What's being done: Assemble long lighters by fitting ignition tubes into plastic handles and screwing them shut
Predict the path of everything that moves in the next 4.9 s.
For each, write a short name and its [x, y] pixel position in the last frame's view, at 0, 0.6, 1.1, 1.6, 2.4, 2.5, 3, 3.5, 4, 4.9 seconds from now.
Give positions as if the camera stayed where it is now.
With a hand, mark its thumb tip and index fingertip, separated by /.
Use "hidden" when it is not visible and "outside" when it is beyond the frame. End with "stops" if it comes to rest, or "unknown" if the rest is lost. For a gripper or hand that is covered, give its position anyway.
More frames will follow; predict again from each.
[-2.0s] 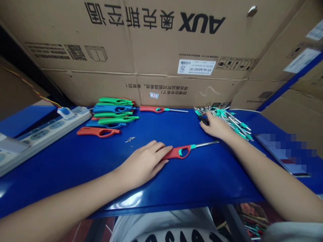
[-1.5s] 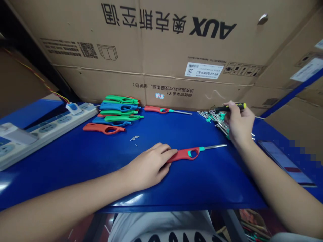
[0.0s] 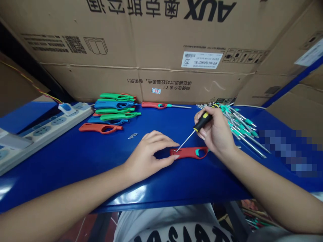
black and yellow screwdriver: [199, 126] [199, 125] [201, 122] [203, 124] [203, 127] [203, 126] [201, 128] [192, 128] [189, 123] [187, 123]
small metal screw: [175, 151] [175, 149] [175, 146] [175, 148] [177, 150] [177, 149] [177, 150] [177, 154] [179, 156] [176, 151]
left hand: [178, 156]/[181, 147] [177, 153]/[179, 152] [176, 149]/[177, 149] [177, 151]/[177, 153] [178, 156]/[178, 151] [177, 154]/[177, 152] [177, 155]/[179, 155] [178, 158]/[179, 159] [181, 160]/[181, 161] [174, 159]/[180, 148]
right hand: [204, 105]/[201, 118] [204, 105]/[201, 118] [208, 102]/[203, 117] [209, 105]/[203, 119] [205, 111]/[203, 125] [206, 111]/[203, 125] [201, 116]/[200, 122] [183, 138]/[191, 111] [183, 136]/[187, 100] [180, 133]/[188, 103]

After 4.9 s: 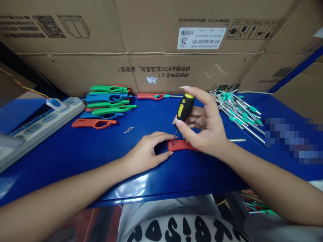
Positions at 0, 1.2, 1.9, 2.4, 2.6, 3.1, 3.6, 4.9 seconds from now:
red long lighter: [189, 146] [187, 146] [181, 147] [181, 148] [190, 145] stops
black and yellow screwdriver: [183, 113] [182, 115] [179, 118] [179, 122] [172, 118] [174, 118] [176, 116] [184, 121]
left hand: [172, 152]/[177, 140] [172, 152]/[177, 145] [172, 152]/[176, 146] stops
right hand: [176, 125]/[183, 90] [175, 128]/[181, 94] [174, 135]/[176, 96] [171, 136]/[171, 102] [177, 121]/[163, 98] [176, 117]/[161, 101] [176, 115]/[168, 96] [175, 126]/[171, 108]

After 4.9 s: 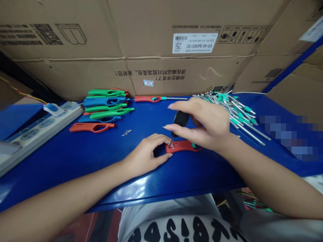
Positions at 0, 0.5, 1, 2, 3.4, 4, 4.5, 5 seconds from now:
black and yellow screwdriver: [179, 123] [182, 120] [178, 121] [175, 121] [173, 124] [178, 127] [173, 124] [172, 123]
right hand: [170, 128]/[166, 110] [173, 118]/[169, 105] [173, 118]/[167, 104] [179, 113]/[162, 99] [172, 124]/[161, 108] [171, 128]/[165, 117] [174, 122]/[162, 108] [178, 119]/[160, 105]

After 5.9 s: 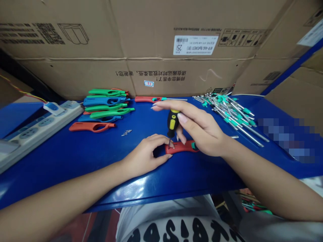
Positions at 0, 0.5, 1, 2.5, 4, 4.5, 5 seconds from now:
red long lighter: [189, 147] [188, 147] [187, 147] [179, 149] [170, 151] [181, 141] [176, 146]
black and yellow screwdriver: [173, 125] [171, 128] [170, 130] [176, 132] [165, 134] [174, 137] [180, 131]
right hand: [177, 120]/[158, 111] [177, 122]/[157, 113] [174, 129]/[159, 119] [167, 139]/[165, 130] [159, 139]/[153, 125] [158, 142]/[163, 131] [163, 135]/[168, 129]

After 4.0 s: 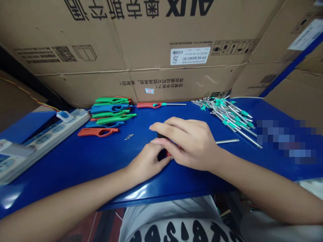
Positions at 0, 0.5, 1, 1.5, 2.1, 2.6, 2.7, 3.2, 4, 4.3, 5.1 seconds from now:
red long lighter: [170, 153] [180, 144] [175, 148] [177, 148] [183, 144] [168, 138] [163, 130] [157, 112] [157, 109] [160, 109] [161, 108]
black and yellow screwdriver: [162, 136] [170, 139] [175, 133] [173, 129] [192, 111] [210, 102] [209, 104] [208, 110] [206, 109] [205, 110] [199, 114]
left hand: [170, 155]/[172, 151] [172, 154]/[172, 149] [172, 155]/[173, 149] [171, 155]/[173, 149] [161, 155]/[167, 145] [154, 139]/[161, 137] [153, 131]/[159, 130] [145, 115]/[151, 114] [153, 112]/[156, 105] [156, 111]/[160, 105] [159, 112]/[160, 106]
right hand: [157, 141]/[151, 128] [156, 143]/[161, 133] [160, 137]/[165, 132] [161, 135]/[163, 126] [181, 105]/[190, 102] [206, 101]/[209, 99] [206, 103]/[209, 102] [203, 110]/[206, 108] [202, 111]/[205, 108] [202, 113]/[204, 109] [198, 117]/[199, 114]

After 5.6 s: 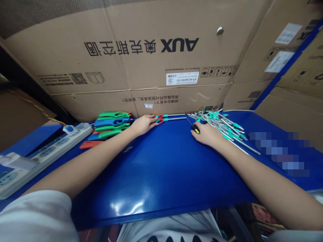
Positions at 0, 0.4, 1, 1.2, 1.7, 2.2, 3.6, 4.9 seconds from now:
green plastic handle half: [115, 114] [115, 114] [115, 114] [116, 114] [118, 114] [125, 105] [173, 139] [173, 146]
green plastic handle half: [115, 116] [115, 116] [115, 115] [116, 116] [118, 116] [125, 106] [177, 151] [177, 158]
left hand: [158, 123]/[159, 120] [156, 123]/[156, 114] [112, 116]/[115, 114] [113, 118]/[116, 114] [123, 118]/[120, 116] [129, 109]/[127, 110] [162, 154]/[164, 140] [166, 165]/[169, 158]
right hand: [192, 130]/[194, 126] [195, 129]/[197, 126] [190, 129]/[190, 124] [196, 127]/[198, 124] [197, 129]/[200, 128] [195, 126]/[199, 121] [183, 131]/[184, 134] [208, 120]/[206, 114]

